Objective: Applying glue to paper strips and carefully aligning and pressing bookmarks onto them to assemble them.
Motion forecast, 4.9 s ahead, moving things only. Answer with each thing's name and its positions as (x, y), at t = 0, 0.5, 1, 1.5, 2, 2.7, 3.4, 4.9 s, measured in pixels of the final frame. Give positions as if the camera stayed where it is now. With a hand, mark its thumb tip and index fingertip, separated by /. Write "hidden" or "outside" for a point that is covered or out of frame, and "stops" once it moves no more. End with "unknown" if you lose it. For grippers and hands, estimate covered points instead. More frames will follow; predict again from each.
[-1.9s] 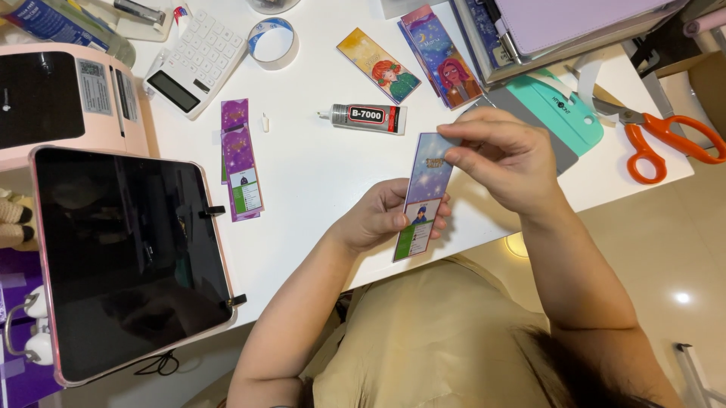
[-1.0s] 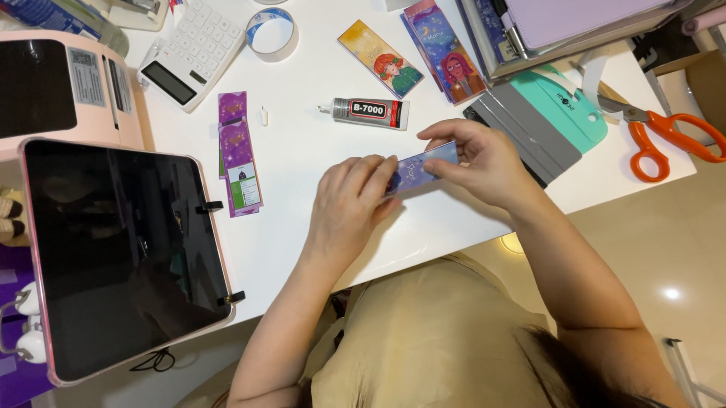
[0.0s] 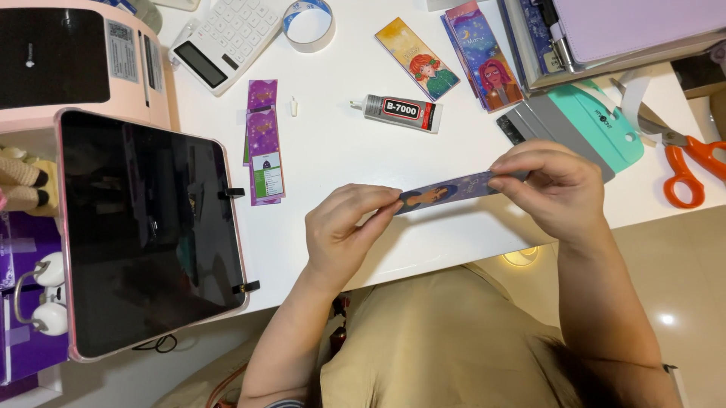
blue bookmark with blue-haired character: (447, 192) (439, 192) (438, 187) (434, 183) (419, 180) (414, 151) (405, 153) (412, 153)
left hand: (395, 203)/(396, 201) (389, 200)/(388, 192) (385, 195)/(384, 182) (382, 187)/(379, 175) (373, 188)/(372, 180) (357, 158)/(348, 150) (341, 163)/(330, 151) (362, 187)/(358, 185)
right hand: (491, 182)/(499, 170) (487, 179)/(495, 168) (480, 172)/(485, 164) (461, 171)/(459, 161) (444, 165)/(440, 158) (458, 147)/(475, 129) (452, 152)/(467, 149) (537, 156)/(572, 119)

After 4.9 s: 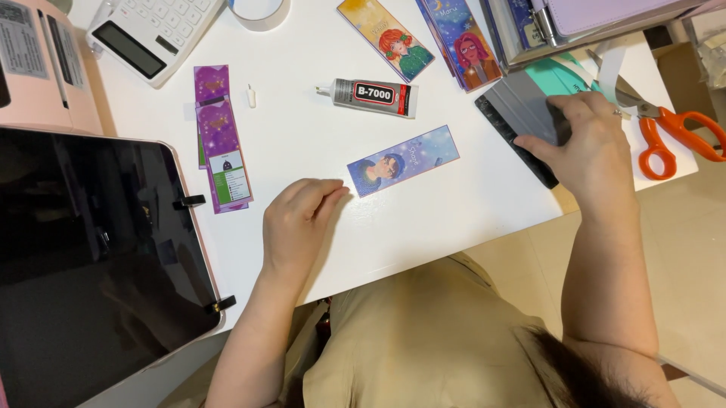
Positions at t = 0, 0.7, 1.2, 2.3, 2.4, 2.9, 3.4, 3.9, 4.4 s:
gray squeegee with black felt edge: (526, 120) (535, 142) (419, 164) (487, 136) (501, 132) (480, 140) (393, 169) (389, 174) (385, 185)
left hand: (342, 190)/(338, 189) (388, 244)/(366, 176) (398, 260)/(373, 177) (400, 260)/(374, 175) (400, 261)/(374, 176) (400, 260)/(375, 177) (398, 261)/(374, 176) (356, 216)/(352, 188) (362, 218)/(358, 193)
right hand: (520, 142)/(553, 100) (519, 152)/(572, 105) (410, 176)/(394, 130) (472, 143)/(472, 103) (484, 141)/(484, 95) (461, 147)/(461, 100) (384, 180)/(378, 139) (384, 183)/(375, 140) (365, 191)/(360, 150)

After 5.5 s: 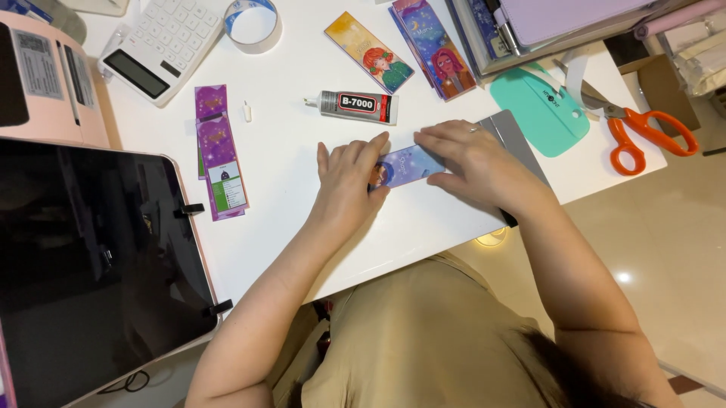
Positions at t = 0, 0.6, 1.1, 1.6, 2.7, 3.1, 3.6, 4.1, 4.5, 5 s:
blue bookmark with blue-haired character: (408, 165) (410, 170) (406, 179) (406, 172) (369, 179) (362, 220) (365, 256) (366, 251) (363, 244) (357, 207)
left hand: (383, 191)/(384, 137) (357, 174)/(344, 133) (351, 169)/(326, 151) (340, 165)/(315, 147) (337, 198)/(361, 134) (336, 220)/(389, 182) (361, 240)/(399, 236) (350, 242)/(407, 232) (352, 221)/(403, 225) (317, 193)/(378, 159)
right hand: (428, 179)/(418, 143) (456, 171)/(452, 164) (436, 189)/(426, 172) (458, 178)/(484, 172) (405, 229)/(399, 235) (388, 224)/(384, 191) (362, 202)/(363, 208) (393, 176)/(403, 168) (394, 190)/(397, 180) (421, 162)/(433, 101)

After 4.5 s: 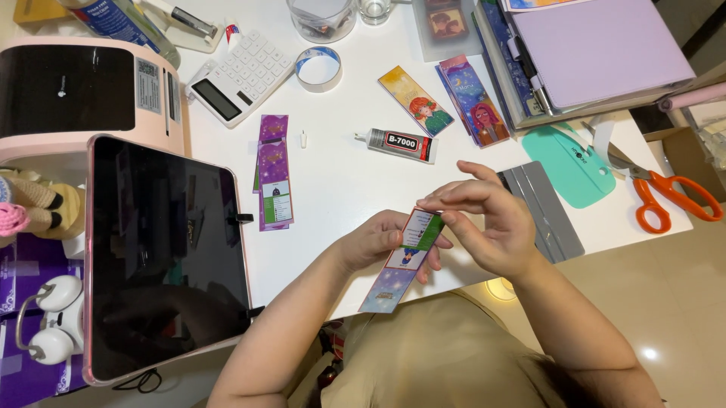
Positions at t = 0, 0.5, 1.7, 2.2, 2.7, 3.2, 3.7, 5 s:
blue bookmark with blue-haired character: (404, 261) (400, 228) (393, 206) (388, 200) (426, 215) (420, 216) (447, 195) (447, 195)
gray squeegee with black felt edge: (542, 211) (542, 211) (542, 211) (542, 211) (536, 212) (517, 206) (398, 205) (436, 190)
left hand: (400, 237)/(442, 248) (372, 207)/(424, 187) (395, 253)/(427, 197) (390, 239)/(422, 194) (412, 228)/(414, 222) (370, 230)/(386, 227) (396, 268)/(379, 227) (380, 266)/(374, 244)
right hand: (443, 212)/(447, 203) (469, 190)/(486, 139) (443, 229)/(451, 199) (505, 205)/(482, 197) (507, 236)/(563, 181) (506, 211)/(529, 147) (388, 228)/(385, 195) (431, 209)/(427, 178)

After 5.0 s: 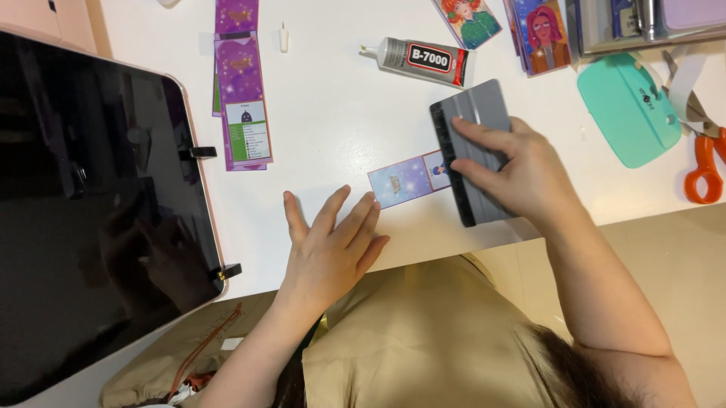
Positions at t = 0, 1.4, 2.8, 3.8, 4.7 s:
blue bookmark with blue-haired character: (420, 176) (432, 184) (503, 213) (432, 200) (445, 197)
gray squeegee with black felt edge: (479, 153) (543, 162) stops
left hand: (385, 233)/(380, 206) (388, 214)/(392, 168) (358, 193)/(368, 148) (455, 262)/(477, 155) (429, 240)/(439, 156)
right hand: (455, 167)/(457, 124) (462, 196)/(459, 148) (524, 228)/(518, 177) (453, 248)/(487, 168) (463, 225)/(489, 176)

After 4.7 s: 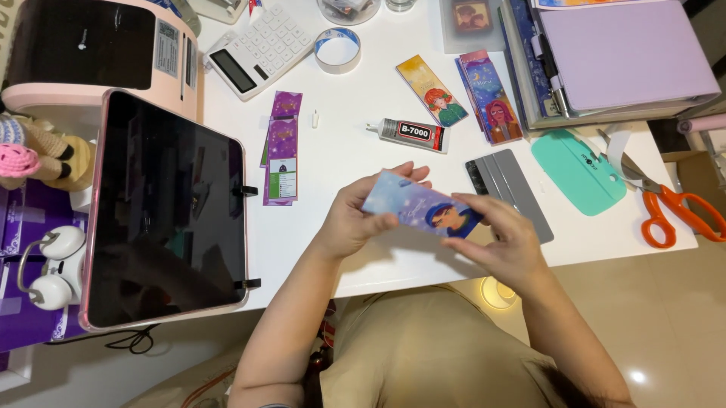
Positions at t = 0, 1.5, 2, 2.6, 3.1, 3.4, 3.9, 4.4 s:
blue bookmark with blue-haired character: (422, 207) (436, 211) (418, 189) (378, 171) (419, 77) (411, 81) (426, 88) (426, 88)
purple paper strip with green and white panel: (281, 160) (281, 160) (281, 160) (281, 160) (281, 160) (281, 160) (278, 134) (283, 140)
left hand: (403, 225)/(411, 170) (385, 199)/(368, 222) (391, 190)/(364, 213) (361, 174)/(333, 202) (288, 161)/(300, 148) (298, 157)/(287, 170) (300, 154)/(259, 123) (292, 153)/(259, 119)
right hand: (443, 238)/(456, 195) (481, 209)/(505, 240) (430, 193)/(417, 170) (374, 206)/(356, 142) (414, 104)/(421, 38) (400, 102)/(413, 42) (409, 150)/(403, 116) (423, 160)/(416, 136)

